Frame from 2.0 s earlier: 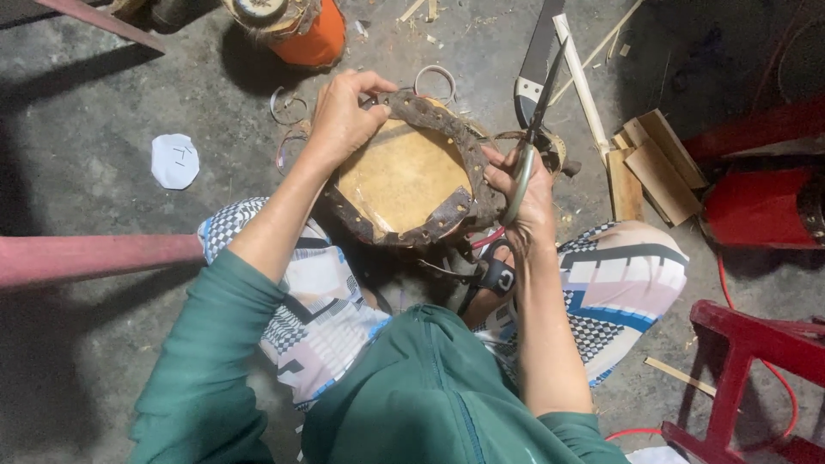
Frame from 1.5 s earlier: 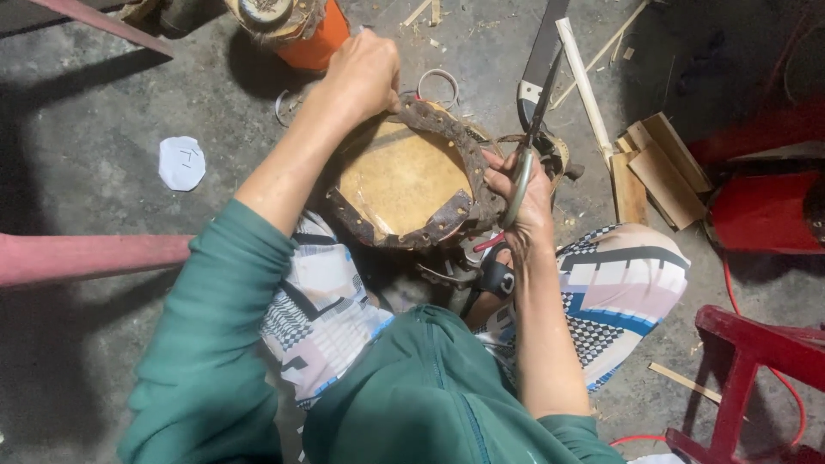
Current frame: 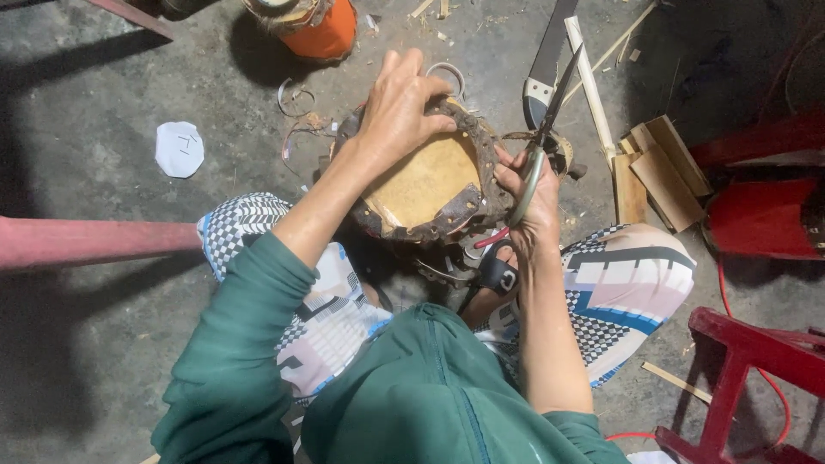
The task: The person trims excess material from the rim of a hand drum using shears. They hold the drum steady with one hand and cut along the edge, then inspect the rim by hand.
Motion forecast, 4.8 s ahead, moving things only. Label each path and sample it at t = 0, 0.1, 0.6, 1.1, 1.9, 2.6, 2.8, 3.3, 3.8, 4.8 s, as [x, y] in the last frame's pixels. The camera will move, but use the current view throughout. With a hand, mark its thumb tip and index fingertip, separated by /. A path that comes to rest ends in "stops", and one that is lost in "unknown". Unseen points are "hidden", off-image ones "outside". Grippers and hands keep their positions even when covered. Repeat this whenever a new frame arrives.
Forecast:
left hand: [456, 126]/[451, 86] [458, 126]/[448, 93] [459, 125]/[453, 93] [459, 132]/[451, 108] [457, 136]/[445, 116] [459, 126]/[455, 101] [456, 125]/[460, 98] [458, 125]/[461, 96] [460, 125]/[458, 97] [443, 131]/[443, 117]
right hand: [492, 169]/[516, 161] [492, 168]/[517, 161] [492, 169]/[516, 161] [491, 170]/[516, 159] [492, 173]/[517, 163] [503, 168]/[524, 162] [499, 172]/[528, 150] [489, 169]/[510, 165] [496, 170]/[514, 168] [505, 166]/[522, 165]

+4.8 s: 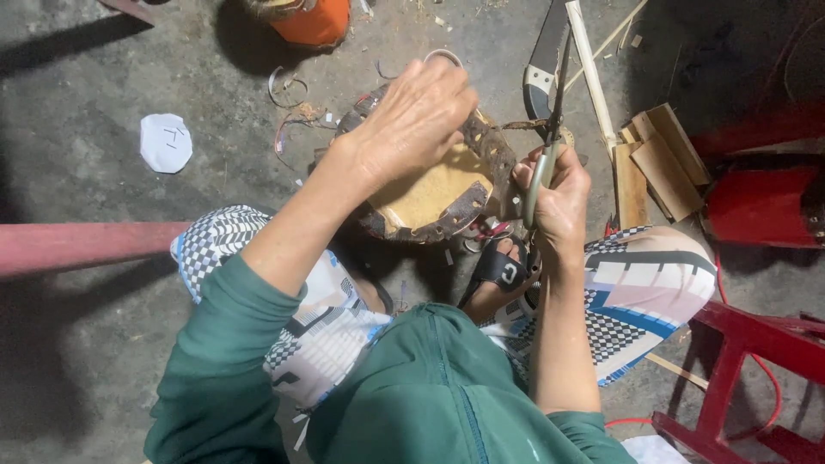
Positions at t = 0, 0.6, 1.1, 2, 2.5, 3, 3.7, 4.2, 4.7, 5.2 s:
metal shears with loop handles: [552, 138] [559, 260] [518, 249] [515, 238] [515, 236] [513, 252] [606, 154] [583, 153] [629, 134] [660, 116]
brown perforated hide strip: [503, 161] [567, 157] [581, 159] [577, 179] [570, 168] [555, 147] [534, 152] [523, 185] [558, 171] [576, 162]
left hand: [450, 126]/[450, 111] [479, 163]/[472, 148] [499, 185]/[490, 169] [506, 203]/[499, 181] [506, 202]/[497, 182] [470, 166]/[462, 150] [439, 107]/[437, 104] [430, 94]/[434, 99] [461, 141]/[457, 123] [473, 155]/[468, 149]
right hand: [516, 163]/[533, 161] [540, 282]/[520, 264] [530, 308]/[489, 243] [492, 243]/[489, 259] [492, 238]/[494, 271] [520, 243]/[508, 235] [562, 164]/[568, 162] [539, 178]/[537, 169] [578, 173]/[574, 156] [594, 146]/[594, 136]

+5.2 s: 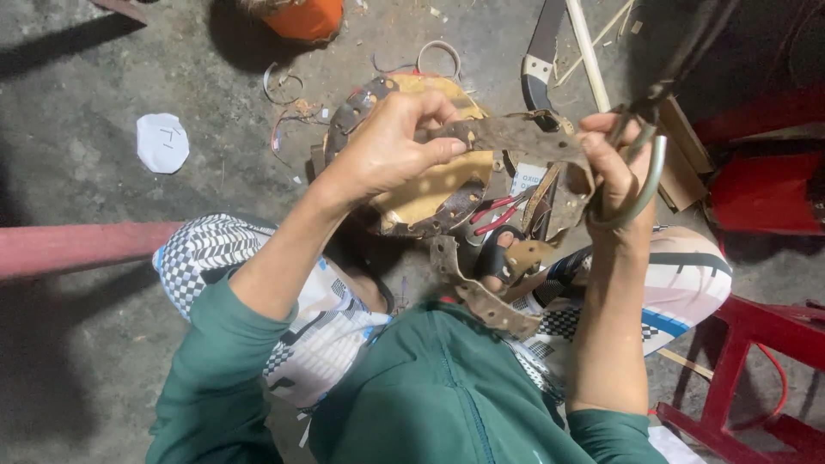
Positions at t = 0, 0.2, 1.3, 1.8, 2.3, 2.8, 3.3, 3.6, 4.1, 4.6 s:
metal shears with loop handles: [652, 103] [718, 164] [514, 249] [511, 248] [507, 244] [524, 281] [659, 160] [665, 148] [602, 167] [580, 181]
brown perforated hide strip: [567, 152] [568, 145] [576, 172] [584, 172] [582, 167] [563, 152] [575, 159] [577, 161] [517, 173] [509, 177]
left hand: [463, 147]/[458, 141] [464, 146]/[459, 138] [495, 192]/[498, 177] [493, 196]/[498, 177] [491, 196]/[494, 178] [481, 173]/[490, 155] [475, 181]/[488, 164] [453, 133]/[461, 114] [410, 146]/[403, 125] [393, 108]/[392, 121]
right hand: [586, 135]/[586, 125] [707, 160]/[682, 148] [511, 282]/[473, 261] [491, 250]/[480, 276] [482, 242]/[493, 276] [568, 309]/[477, 290] [620, 153]/[615, 157] [606, 163]/[601, 153] [554, 182]/[548, 170] [532, 194]/[528, 182]

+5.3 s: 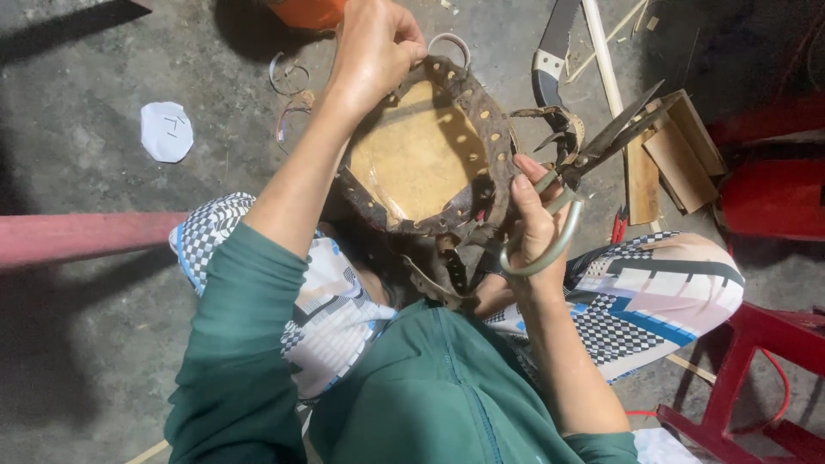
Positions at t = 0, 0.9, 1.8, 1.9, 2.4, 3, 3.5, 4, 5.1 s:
metal shears with loop handles: [571, 174] [614, 172] [610, 184] [603, 186] [560, 180] [548, 178] [543, 177] [554, 169] [554, 165]
brown perforated hide strip: [501, 155] [524, 144] [523, 148] [522, 149] [508, 153] [504, 153] [499, 154] stops
left hand: [417, 48]/[423, 56] [407, 59]/[408, 67] [410, 61]/[423, 71] [403, 61]/[417, 74] [389, 57]/[412, 72] [418, 69]/[425, 65] [466, 85]/[430, 94] [473, 95]/[440, 68] [476, 108]/[442, 82]
right hand: [518, 181]/[522, 157] [560, 168]/[562, 147] [553, 183]/[556, 159] [550, 185]/[550, 160] [513, 188]/[517, 166] [504, 186]/[512, 168] [498, 182]/[507, 167] [507, 184]/[511, 169] [503, 188]/[511, 166]

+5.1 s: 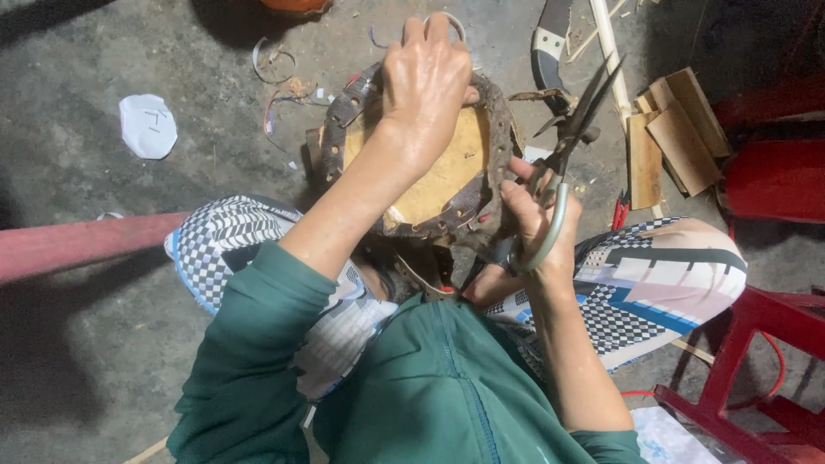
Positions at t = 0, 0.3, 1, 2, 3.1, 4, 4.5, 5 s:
metal shears with loop handles: [558, 160] [559, 162] [562, 171] [560, 168] [546, 173] [530, 171] [530, 176] [510, 180]
brown perforated hide strip: [500, 152] [502, 155] [502, 158] [501, 158] [498, 160] [505, 159] [500, 165] [487, 169]
left hand: [473, 96]/[437, 70] [473, 100]/[437, 67] [476, 96]/[443, 63] [471, 100]/[451, 70] [483, 98]/[443, 75] [493, 103]/[483, 56] [474, 109]/[458, 87] [474, 100]/[449, 100]
right hand: [504, 186]/[512, 161] [506, 184]/[516, 162] [510, 184]/[515, 165] [508, 184]/[512, 164] [495, 183]/[506, 164] [484, 175]/[498, 157] [481, 188]/[496, 173] [474, 185]/[488, 175]

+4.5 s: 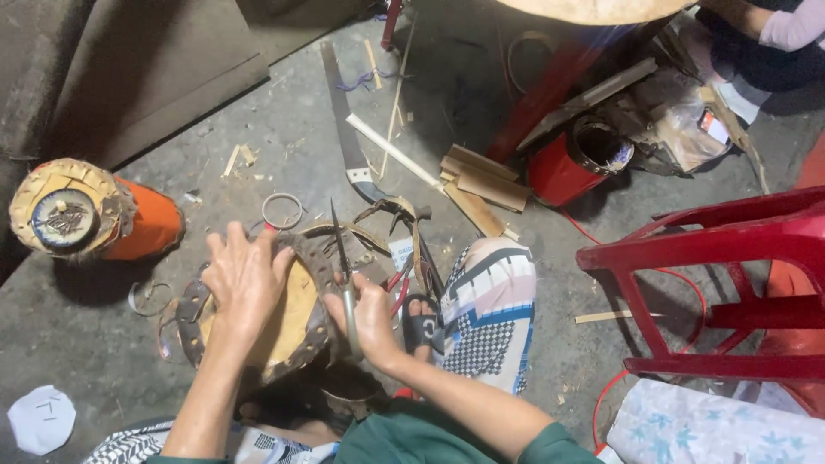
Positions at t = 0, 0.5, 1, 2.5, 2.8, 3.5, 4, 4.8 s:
metal shears with loop handles: [347, 277] [348, 285] [342, 287] [362, 268] [346, 281] [339, 308] stops
brown perforated hide strip: [327, 281] [322, 289] [316, 282] [325, 286] [317, 294] [314, 300] [321, 301] [321, 298]
left hand: [289, 256]/[272, 249] [277, 254]/[265, 261] [293, 254]/[267, 251] [299, 244]/[273, 243] [295, 247]/[274, 236] [294, 246]/[274, 241] [293, 246]/[274, 238] [308, 258]/[275, 233]
right hand: [314, 306]/[324, 289] [322, 303]/[332, 291] [310, 301]/[320, 290] [332, 300]/[333, 279] [314, 313]/[331, 285] [307, 321]/[317, 301] [323, 320]/[328, 313] [322, 321]/[327, 300]

